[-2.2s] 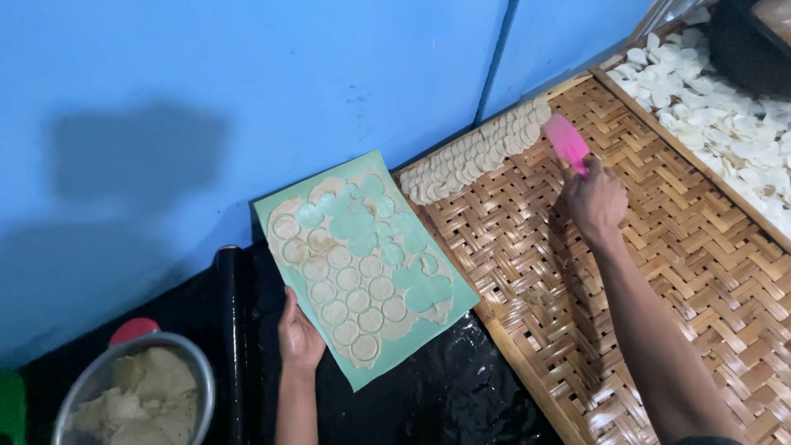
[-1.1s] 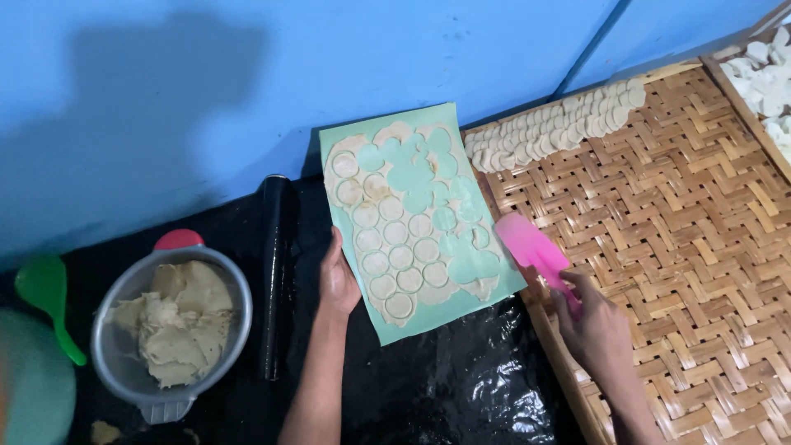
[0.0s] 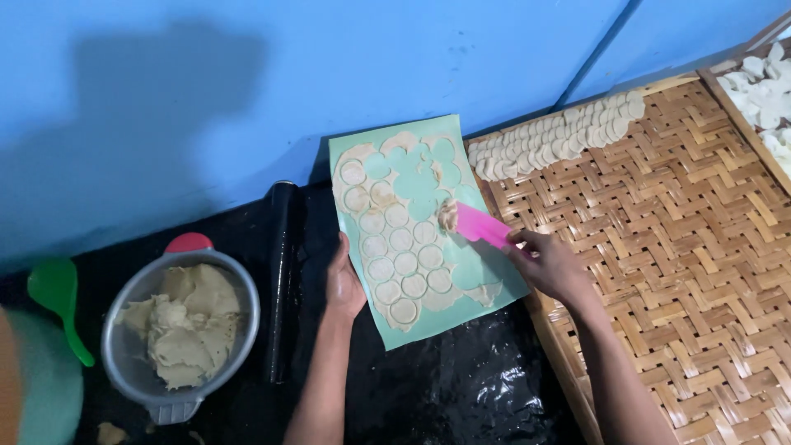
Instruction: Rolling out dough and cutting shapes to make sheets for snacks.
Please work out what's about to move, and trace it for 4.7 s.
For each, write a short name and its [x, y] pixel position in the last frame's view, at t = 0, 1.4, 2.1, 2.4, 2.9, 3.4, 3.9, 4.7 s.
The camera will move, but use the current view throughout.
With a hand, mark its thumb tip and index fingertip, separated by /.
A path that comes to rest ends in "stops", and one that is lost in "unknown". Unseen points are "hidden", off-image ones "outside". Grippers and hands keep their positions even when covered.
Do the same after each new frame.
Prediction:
green plastic sheet: [424, 230] [432, 242] [430, 243] [427, 235] [492, 243] [476, 209] [485, 240] [431, 291]
pink spatula: [482, 226] [496, 195] [511, 209] [594, 276] [623, 341] [607, 282] [651, 244] [528, 249]
clump of dough scraps: [447, 216] [416, 351] stops
left hand: [340, 234]/[365, 219] [348, 236]/[364, 222] [346, 237]/[361, 223] [339, 256]/[353, 238] [416, 285]/[408, 263] [462, 297]/[444, 268] [368, 277]/[390, 264] [357, 247]/[373, 237]
right hand: [505, 251]/[512, 240] [519, 225]/[523, 215] [526, 269]/[527, 239] [537, 324]/[534, 314] [508, 351]/[537, 330] [491, 306]/[509, 279] [556, 289]/[557, 283] [553, 304]/[547, 310]

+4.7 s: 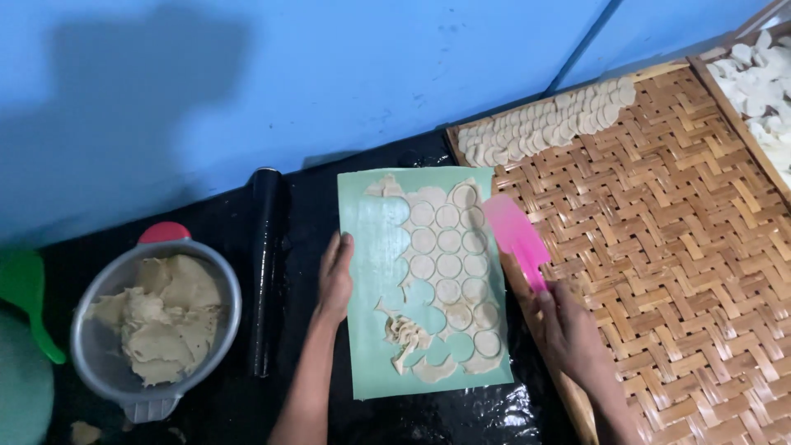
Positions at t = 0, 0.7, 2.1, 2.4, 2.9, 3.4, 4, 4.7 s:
green plastic sheet: [423, 282] [414, 286] [416, 290] [415, 287] [416, 286] [417, 287] [388, 274] [391, 277]
pink spatula: [520, 240] [511, 259] [613, 181] [655, 131] [652, 130] [660, 134] [493, 233] [482, 228]
round dough disc: [473, 241] [473, 241] [596, 148] [637, 98] [631, 99] hidden hidden hidden
left hand: [347, 237]/[363, 227] [332, 245]/[340, 263] [340, 245]/[346, 259] [341, 245]/[350, 257] [341, 245]/[349, 256] [334, 247]/[343, 256] [309, 231]/[313, 225] [309, 232]/[315, 230]
right hand: [544, 295]/[538, 301] [537, 314]/[539, 284] [621, 230]/[625, 219] [652, 175]/[660, 165] [653, 168]/[661, 160] [661, 187]/[674, 162] [513, 283]/[516, 255] [507, 273]/[506, 246]

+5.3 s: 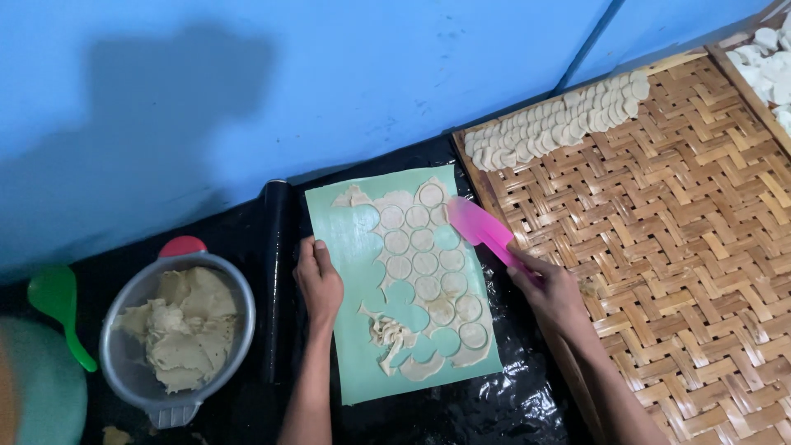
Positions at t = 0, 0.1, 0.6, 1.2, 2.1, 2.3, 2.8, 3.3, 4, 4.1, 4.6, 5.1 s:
pink spatula: [483, 227] [478, 226] [499, 218] [671, 120] [687, 133] [677, 142] [484, 224] [487, 213] [479, 213] [477, 213] [482, 215] [472, 212]
round dough disc: [441, 214] [437, 215] [463, 197] [650, 87] [640, 103] hidden hidden hidden hidden hidden hidden hidden
right hand: [511, 272]/[513, 248] [513, 273]/[512, 249] [538, 269]/[527, 252] [668, 165]/[678, 156] [685, 175]/[696, 158] [680, 187]/[689, 169] [515, 271]/[514, 241] [509, 263]/[512, 232] [504, 254]/[503, 230] [504, 257]/[502, 232] [506, 261]/[508, 238] [497, 255]/[501, 233]

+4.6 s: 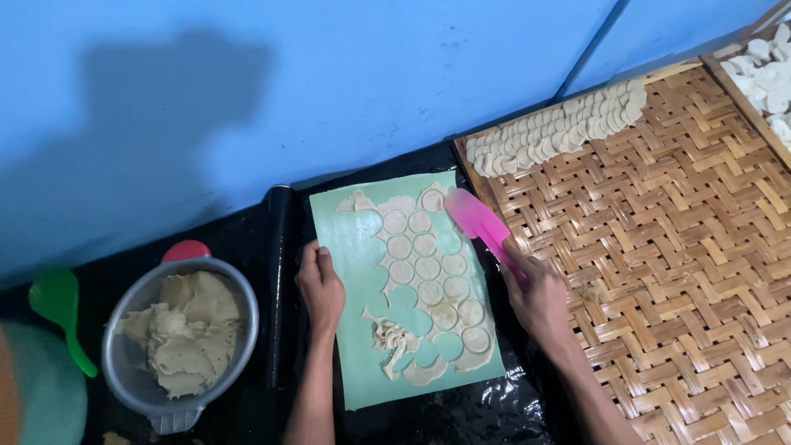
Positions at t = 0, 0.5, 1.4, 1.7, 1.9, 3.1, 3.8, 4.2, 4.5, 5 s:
pink spatula: [481, 222] [471, 219] [607, 167] [676, 135] [668, 126] [474, 244] [469, 242] [469, 242] [465, 241] [524, 193]
round dough disc: [433, 200] [431, 199] [583, 135] [659, 101] [651, 94] hidden hidden hidden hidden hidden
round dough disc: [424, 245] [424, 245] [424, 245] [424, 245] [424, 245] [424, 245] [424, 245] [424, 245] [423, 240] [489, 168]
right hand: [504, 269]/[506, 246] [496, 263]/[499, 241] [610, 220]/[614, 204] [668, 177]/[678, 168] [666, 165]/[674, 160] [504, 291]/[502, 264] [504, 282]/[502, 260] [507, 274]/[503, 255] [509, 272]/[507, 251] [546, 237]/[550, 223]

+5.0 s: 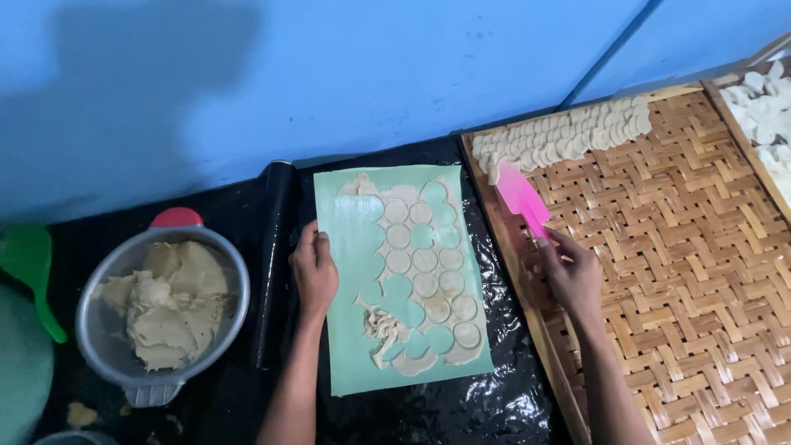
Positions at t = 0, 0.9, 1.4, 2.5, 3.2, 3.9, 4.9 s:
pink spatula: [524, 199] [543, 197] [478, 229] [465, 222] [531, 201] [490, 226] [439, 229]
round dough disc: [421, 213] [421, 213] [421, 213] [429, 204] [497, 176] stops
right hand: [541, 244]/[546, 230] [555, 248]/[561, 225] [501, 274]/[504, 251] [500, 261]/[500, 244] [547, 242]/[553, 230] [519, 275]/[522, 248] [469, 270]/[469, 250]

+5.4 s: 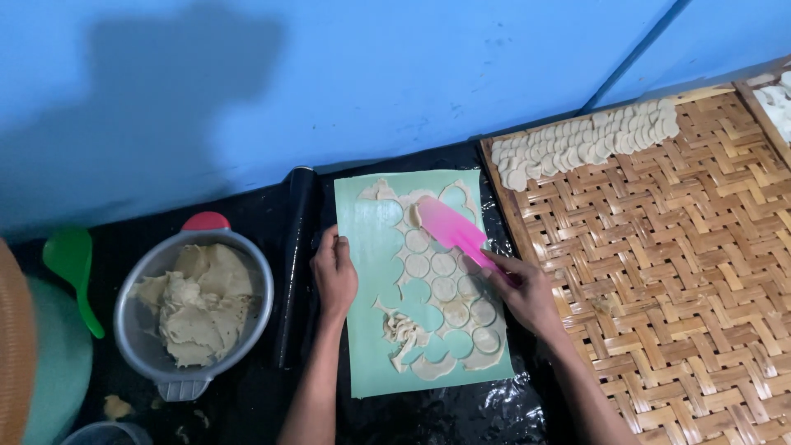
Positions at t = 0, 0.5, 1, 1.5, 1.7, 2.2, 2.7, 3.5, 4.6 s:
pink spatula: [455, 230] [462, 232] [563, 204] [557, 203] [565, 207] [577, 203] [468, 245] [474, 251] [464, 229]
round dough disc: [415, 215] [423, 210] [528, 174] stops
right hand: [487, 272]/[488, 252] [499, 278]/[490, 264] [576, 253]/[581, 239] [575, 248]/[580, 234] [577, 249]/[586, 236] [592, 258]/[596, 233] [505, 300]/[501, 270] [510, 301]/[504, 275] [499, 277]/[496, 253]

